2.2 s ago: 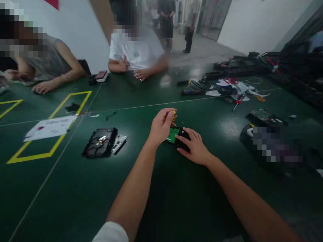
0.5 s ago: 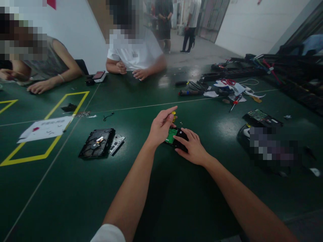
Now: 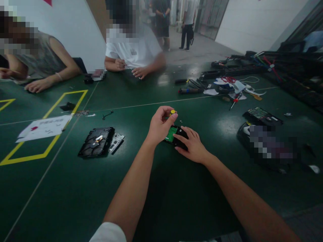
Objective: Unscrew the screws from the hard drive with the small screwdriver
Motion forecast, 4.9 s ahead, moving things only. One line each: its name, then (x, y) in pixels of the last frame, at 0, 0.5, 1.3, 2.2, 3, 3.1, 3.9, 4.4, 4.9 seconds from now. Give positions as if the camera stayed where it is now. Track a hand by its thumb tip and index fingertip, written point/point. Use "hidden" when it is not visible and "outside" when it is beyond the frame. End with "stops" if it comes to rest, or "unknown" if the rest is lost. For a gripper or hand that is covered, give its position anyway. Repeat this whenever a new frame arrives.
small yellow and black screwdriver: (173, 116) (169, 117) (172, 118) (170, 116) (170, 117) (171, 117) (173, 116) (203, 130) (202, 130)
left hand: (176, 114)/(174, 110) (176, 115)/(171, 112) (177, 114)/(172, 113) (169, 109)/(174, 108) (169, 110)/(174, 109) (170, 110)/(174, 110) (173, 110)/(174, 108) (205, 130)/(212, 125) (178, 145)/(167, 132)
right hand: (177, 148)/(174, 135) (177, 148)/(174, 135) (177, 148)/(174, 135) (177, 148)/(174, 135) (177, 148)/(174, 135) (177, 148)/(174, 135) (177, 147)/(179, 129) (194, 136)/(192, 126) unknown

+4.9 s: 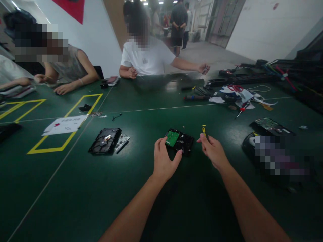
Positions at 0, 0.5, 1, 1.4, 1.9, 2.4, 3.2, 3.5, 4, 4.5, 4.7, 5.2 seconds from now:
small yellow and black screwdriver: (202, 137) (202, 136) (195, 142) (198, 141) (200, 134) (191, 128) (198, 142) (201, 142) (198, 144) (197, 145) stops
black hard drive with green circuit board: (179, 142) (179, 142) (174, 145) (170, 144) (170, 145) (165, 143) (176, 149) stops
left hand: (178, 150)/(168, 137) (176, 151)/(165, 138) (180, 154)/(166, 139) (183, 157)/(167, 139) (178, 156)/(167, 138) (171, 153)/(162, 137) (174, 162)/(174, 143) (180, 163)/(175, 140) (180, 162)/(181, 146) stops

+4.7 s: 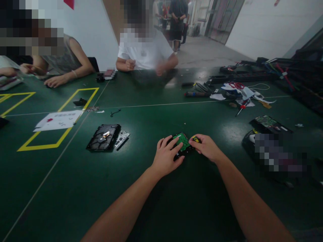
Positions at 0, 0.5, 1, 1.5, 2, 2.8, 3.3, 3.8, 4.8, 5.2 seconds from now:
small yellow and black screwdriver: (198, 141) (198, 141) (197, 141) (197, 142) (196, 142) (197, 141) (196, 143) (190, 146) (191, 148) (199, 140)
right hand: (189, 141)/(190, 143) (190, 140)/(190, 141) (190, 141)/(190, 142) (189, 142)/(190, 143) (188, 142)/(189, 143) (188, 141)/(189, 142) (188, 143)/(188, 142) (186, 144)/(186, 145) (186, 146)/(185, 146) (192, 138)/(192, 132)

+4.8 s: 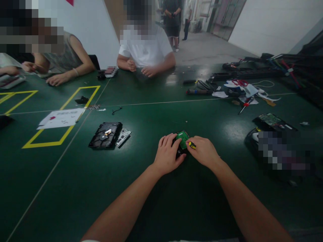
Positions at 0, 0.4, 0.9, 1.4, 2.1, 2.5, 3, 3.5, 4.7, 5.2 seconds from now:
small yellow and black screwdriver: (193, 146) (201, 138) (207, 128) (205, 121) (202, 122) (206, 122) (204, 122) (202, 123) (200, 126) (196, 121)
black hard drive with green circuit board: (180, 145) (181, 144) (180, 141) (181, 139) (181, 140) (181, 140) (181, 140) (181, 139) (181, 140) (179, 136)
left hand: (184, 154)/(182, 139) (184, 154)/(182, 139) (183, 151)/(180, 136) (184, 148)/(182, 132) (185, 148)/(186, 135) (184, 149)/(185, 135) (184, 148)/(183, 134) (185, 148)/(183, 135) (184, 149)/(183, 135) (184, 144)/(182, 131)
right hand: (188, 144)/(186, 144) (194, 136)/(194, 130) (202, 128)/(204, 120) (200, 121)/(199, 114) (201, 123)/(198, 119) (201, 123)/(200, 121) (200, 122)/(200, 120) (198, 123)/(198, 121) (195, 125)/(192, 122) (192, 118)/(190, 115)

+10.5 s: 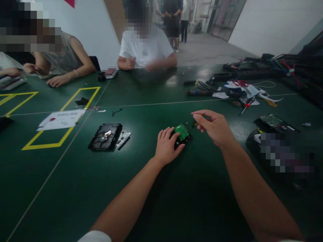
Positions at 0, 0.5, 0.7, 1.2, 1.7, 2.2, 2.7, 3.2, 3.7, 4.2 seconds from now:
right hand: (193, 116)/(191, 115) (192, 117)/(191, 117) (193, 117)/(194, 118) (193, 116)/(191, 117) (191, 119)/(196, 121) (193, 117)/(189, 118) (192, 118)/(188, 121) (191, 119)/(187, 121) (194, 115)/(193, 115) (191, 116)/(194, 118)

